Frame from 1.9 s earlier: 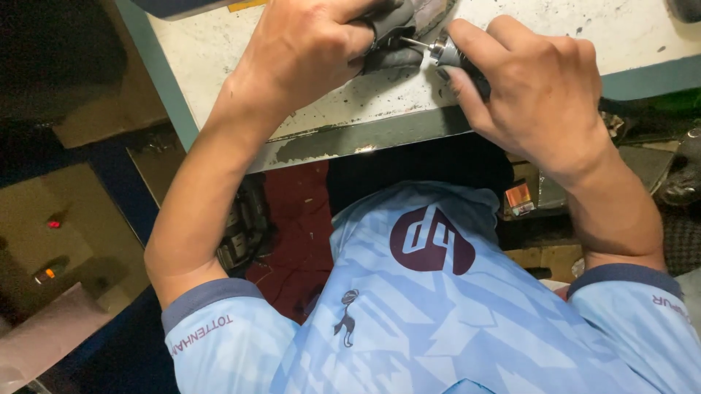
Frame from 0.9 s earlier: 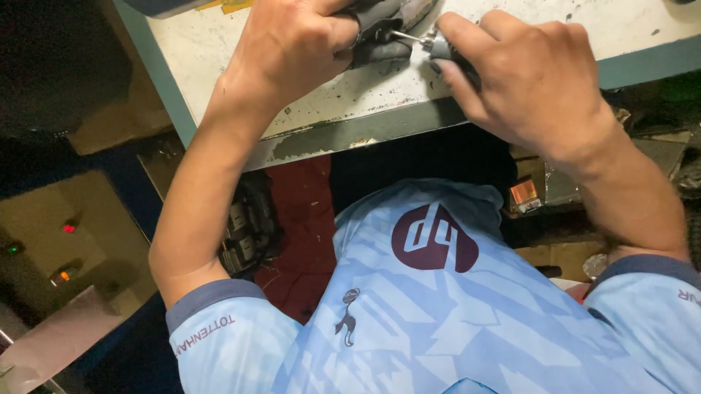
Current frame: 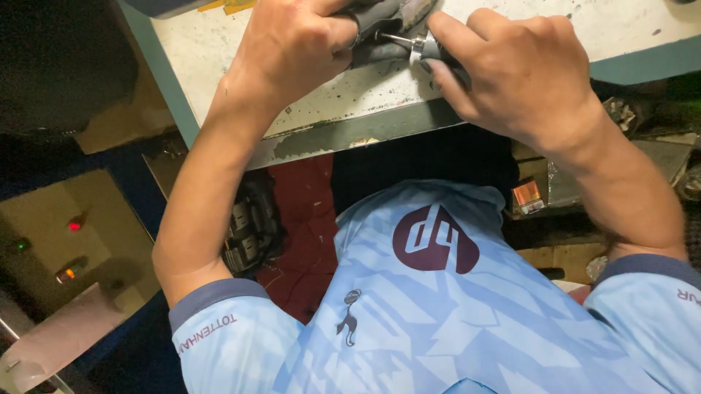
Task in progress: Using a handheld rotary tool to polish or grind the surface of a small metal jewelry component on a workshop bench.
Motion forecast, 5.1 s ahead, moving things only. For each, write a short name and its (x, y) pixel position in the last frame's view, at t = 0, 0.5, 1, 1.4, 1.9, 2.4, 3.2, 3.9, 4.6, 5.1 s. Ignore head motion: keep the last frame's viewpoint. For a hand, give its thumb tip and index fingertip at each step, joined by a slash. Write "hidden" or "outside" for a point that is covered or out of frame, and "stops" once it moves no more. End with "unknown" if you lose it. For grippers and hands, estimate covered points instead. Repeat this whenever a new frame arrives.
grey handheld rotary tool: (438, 50) (438, 50) (436, 48) (432, 46) (441, 50) (445, 50) (432, 50) (437, 49) (437, 48) (479, 51)
left hand: (350, 28)/(325, 45) (339, 27)/(330, 48) (352, 29)/(326, 46) (332, 32)/(325, 50) (333, 33)/(324, 51) (333, 34)/(323, 51) (353, 31)/(325, 46) (341, 24)/(328, 42) (330, 30)/(324, 46) (323, 41)/(315, 47)
right hand: (432, 61)/(447, 21) (432, 62)/(444, 19) (428, 61)/(443, 19) (423, 58)/(442, 21) (434, 64)/(449, 19) (437, 63)/(451, 21) (423, 60)/(440, 25) (432, 61)/(449, 28) (432, 59)/(445, 26) (463, 57)/(473, 21)

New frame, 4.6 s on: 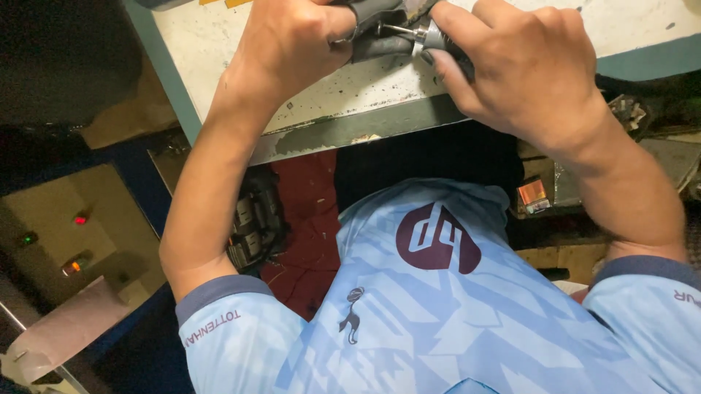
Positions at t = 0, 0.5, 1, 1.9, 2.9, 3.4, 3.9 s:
grey handheld rotary tool: (441, 41) (484, 43) (508, 40) (507, 40) (511, 30) outside outside
small silver ring: hidden (325, 53) (237, 80) (196, 87) stops
left hand: (332, 22)/(326, 39) (325, 34)/(317, 40) (249, 60)/(246, 66) (276, 97)/(223, 86) (299, 115)/(268, 103) (382, 127)/(378, 114) (362, 132)/(367, 106)
right hand: (436, 52)/(450, 18) (468, 50)/(479, 13) (491, 45)/(495, 5) (485, 49)/(496, 9) (496, 40)/outside outside outside

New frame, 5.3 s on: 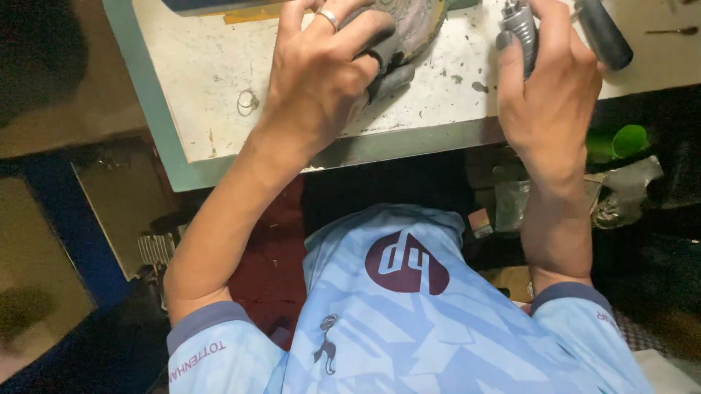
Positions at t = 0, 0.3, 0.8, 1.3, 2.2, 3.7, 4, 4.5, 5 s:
grey handheld rotary tool: (522, 35) (504, 26) (499, 28) (515, 31) (433, 81) stops
left hand: (354, 38)/(360, 62) (364, 39)/(362, 65) (361, 58)/(356, 73) (400, 77)/(377, 49) (377, 55)/(345, 64) (396, 57)/(362, 63) (385, 56)/(359, 63) (379, 54)/(355, 64) (403, 72)/(346, 66)
right hand: (513, 35)/(523, 11) (494, 32)/outside (492, 31)/(508, 15) (503, 25)/(520, 25) (424, 91)/(435, 55) (424, 93)/(437, 58) stops

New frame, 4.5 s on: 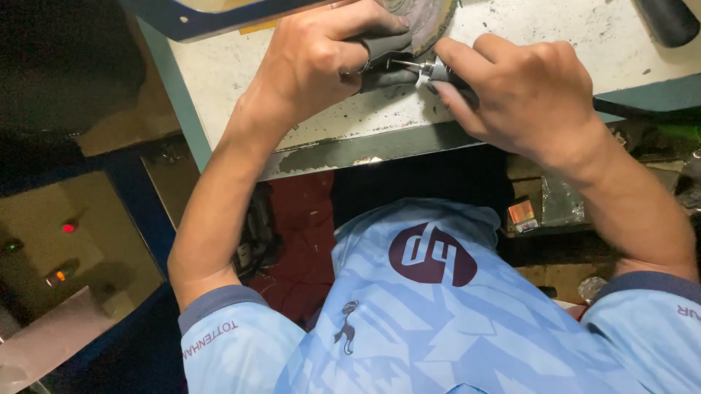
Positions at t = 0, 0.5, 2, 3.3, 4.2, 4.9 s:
grey handheld rotary tool: (446, 73) (446, 75) (440, 76) (475, 76) (445, 75) (444, 76)
left hand: (384, 50)/(358, 63) (407, 68)/(348, 65) (383, 50)/(354, 64) (398, 52)/(378, 50) (394, 51)/(350, 61) (404, 62)/(347, 62)
right hand: (439, 88)/(448, 43) (441, 87)/(451, 47) (437, 88)/(449, 49) (462, 88)/(472, 45) (435, 86)/(448, 46) (433, 88)/(449, 46)

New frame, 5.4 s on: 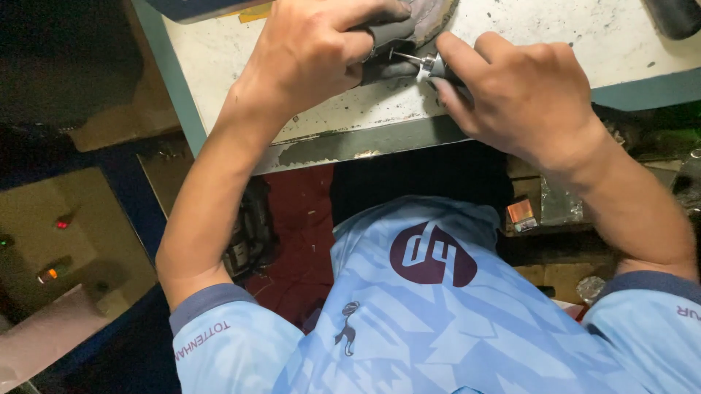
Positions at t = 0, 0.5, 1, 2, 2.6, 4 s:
grey handheld rotary tool: (445, 69) (448, 66) (449, 66) (447, 67) (447, 68) (508, 100)
small silver ring: (366, 57) (366, 56) (367, 55) (368, 56) (365, 56) (211, 74)
left hand: (357, 45)/(342, 55) (353, 40)/(342, 57) (377, 44)/(350, 52) (350, 42)/(345, 54) (351, 48)/(343, 56) (257, 110)/(216, 76)
right hand: (440, 81)/(450, 42) (443, 81)/(451, 34) (444, 79)/(451, 34) (440, 79)/(452, 36) (438, 79)/(452, 37) (500, 108)/(493, 56)

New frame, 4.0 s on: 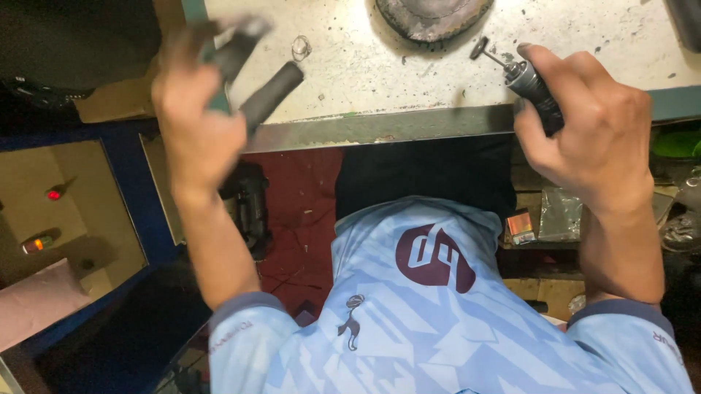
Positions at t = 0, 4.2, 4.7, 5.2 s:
grey handheld rotary tool: (535, 92) (495, 126) (489, 127) (496, 123)
small silver ring: (254, 26) (321, 40) stops
left hand: (292, 72)/(260, 29) (499, 128)/(499, 109) (494, 125)/(493, 96) (508, 116)/(516, 106)

